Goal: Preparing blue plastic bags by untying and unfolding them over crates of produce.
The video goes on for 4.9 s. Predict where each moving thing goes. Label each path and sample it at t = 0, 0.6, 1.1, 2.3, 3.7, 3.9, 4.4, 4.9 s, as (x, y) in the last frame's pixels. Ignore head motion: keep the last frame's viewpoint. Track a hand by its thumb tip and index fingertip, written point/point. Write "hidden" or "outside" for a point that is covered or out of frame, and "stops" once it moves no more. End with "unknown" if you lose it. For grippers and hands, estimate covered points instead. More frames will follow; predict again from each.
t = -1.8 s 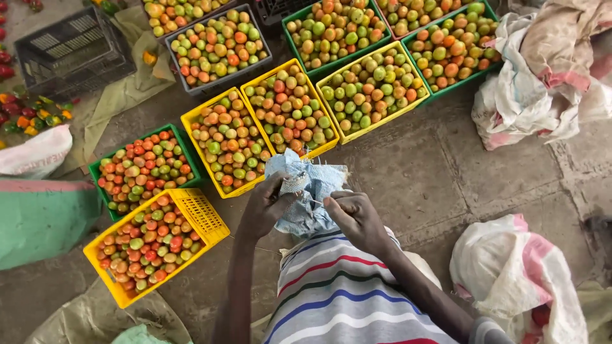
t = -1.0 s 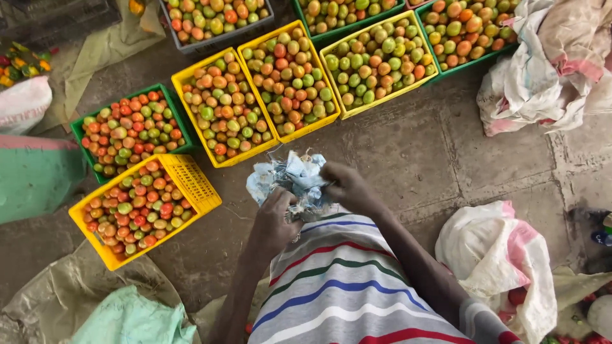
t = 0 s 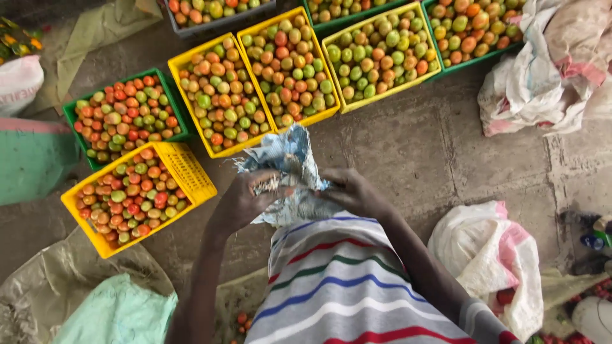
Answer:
light blue woven plastic bag: (290, 177) (289, 172) (280, 168) (282, 168) (267, 182) (245, 237) outside outside
left hand: (294, 194)/(284, 180) (269, 176)/(276, 188) (283, 168)/(284, 194) (299, 190)/(300, 183) (283, 215)/(288, 213) (259, 245)/(263, 249) outside outside
right hand: (311, 199)/(311, 193) (311, 185)/(324, 198) (308, 166)/(307, 164) (299, 154)/(305, 181) (292, 202)/(306, 204) (261, 227)/(287, 224) (151, 338)/(151, 328) outside

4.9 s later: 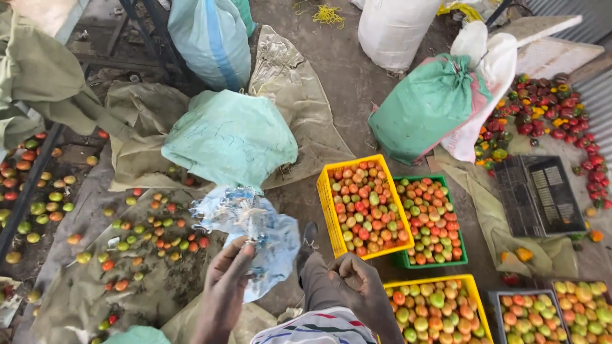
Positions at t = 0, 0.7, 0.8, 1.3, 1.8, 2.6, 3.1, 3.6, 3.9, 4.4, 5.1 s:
light blue woven plastic bag: (251, 232) (300, 30) (297, 15) outside outside outside outside outside outside outside outside
left hand: (251, 251)/(256, 241) (317, 59)/(318, 66) (313, 42)/(311, 50) outside outside outside outside outside outside outside outside
right hand: (330, 273)/(346, 281) (320, 29)/(323, 43) (319, 15)/(320, 27) outside outside outside outside outside outside outside outside

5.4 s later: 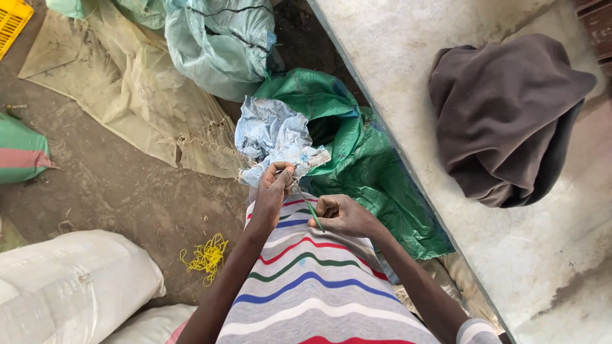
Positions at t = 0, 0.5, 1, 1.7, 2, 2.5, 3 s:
light blue woven plastic bag: (277, 143) (277, 144) (272, 143) (266, 152) (254, 150) (269, 167) (277, 170)
green-handled scissors: (310, 207) (313, 194) (297, 187) (431, 88) (419, 99) (406, 113) (406, 113)
left hand: (290, 171)/(293, 170) (294, 173)/(296, 173) (282, 174)/(286, 174) (228, 170)/(231, 166) (262, 171)/(265, 166) (329, 203)/(334, 201) (281, 180)/(280, 185)
right hand: (312, 225)/(319, 220) (310, 208)/(322, 215) (297, 194)/(309, 203) (425, 107)/(428, 104) (429, 107)/(430, 105) (359, 175)/(360, 144) (330, 166)/(329, 169)

